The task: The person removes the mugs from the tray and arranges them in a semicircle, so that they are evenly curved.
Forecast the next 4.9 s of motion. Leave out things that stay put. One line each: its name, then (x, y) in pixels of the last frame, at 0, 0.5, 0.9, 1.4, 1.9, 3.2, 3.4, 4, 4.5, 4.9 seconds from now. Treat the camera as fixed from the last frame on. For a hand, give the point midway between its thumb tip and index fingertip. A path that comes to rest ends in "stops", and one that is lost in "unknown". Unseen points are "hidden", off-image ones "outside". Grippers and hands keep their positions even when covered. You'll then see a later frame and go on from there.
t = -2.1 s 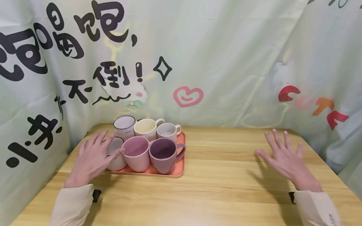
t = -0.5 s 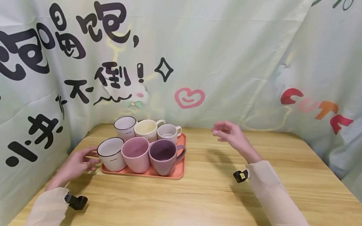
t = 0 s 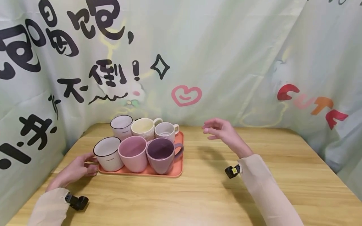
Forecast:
dark purple mug: (161, 156) (161, 156) (161, 156) (161, 156) (161, 156) (174, 148) (179, 147) (188, 151) (195, 155) (200, 154)
right hand: (207, 128) (198, 130) (191, 136) (183, 141) (180, 145) (190, 145) (197, 144) (205, 147) (212, 151) (217, 151)

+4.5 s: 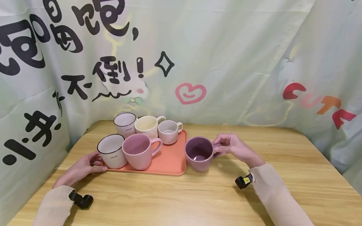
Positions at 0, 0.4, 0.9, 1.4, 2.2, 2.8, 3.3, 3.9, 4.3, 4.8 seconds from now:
dark purple mug: (199, 154) (204, 153) (213, 153) (216, 152) stops
right hand: (216, 150) (221, 150) (229, 148) (230, 144) (231, 144) (231, 125) (224, 115) (208, 109) (197, 109) (184, 112)

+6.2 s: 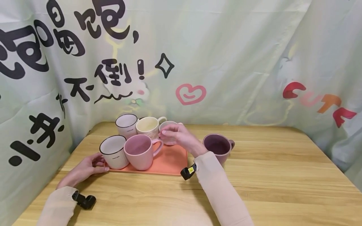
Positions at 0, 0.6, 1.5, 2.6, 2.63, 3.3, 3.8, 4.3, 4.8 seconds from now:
pink mug: (139, 152) (139, 152) (142, 150) (154, 132) (155, 131) (168, 123) (180, 120) (190, 118) (198, 117)
right hand: (163, 133) (156, 144) (157, 145) (170, 127) (171, 127) (185, 119) (196, 116) (206, 115) (216, 115)

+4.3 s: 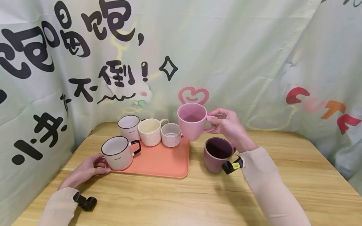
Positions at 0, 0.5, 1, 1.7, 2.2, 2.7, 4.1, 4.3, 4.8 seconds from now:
pink mug: (192, 121) (201, 120) (210, 120) (218, 120) (224, 121) (228, 125) (227, 136) stops
right hand: (209, 118) (219, 118) (226, 119) (235, 119) (242, 122) (245, 126) (245, 137) stops

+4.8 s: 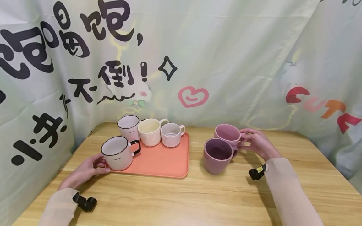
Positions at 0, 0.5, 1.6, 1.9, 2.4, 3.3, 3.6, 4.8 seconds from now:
right hand: (243, 135) (242, 135) (242, 133) (242, 135) (248, 121) (227, 105) (216, 103) (179, 113)

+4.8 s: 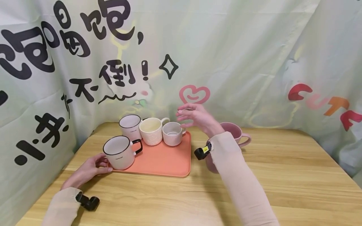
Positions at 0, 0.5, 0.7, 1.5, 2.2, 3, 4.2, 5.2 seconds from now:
white mug with black rim and handle: (119, 153) (119, 153) (119, 153) (119, 153) (119, 153) (119, 153) (128, 153) (137, 144)
right hand: (181, 111) (165, 119) (160, 124) (148, 133) (144, 136) (137, 147) (141, 147) (152, 138)

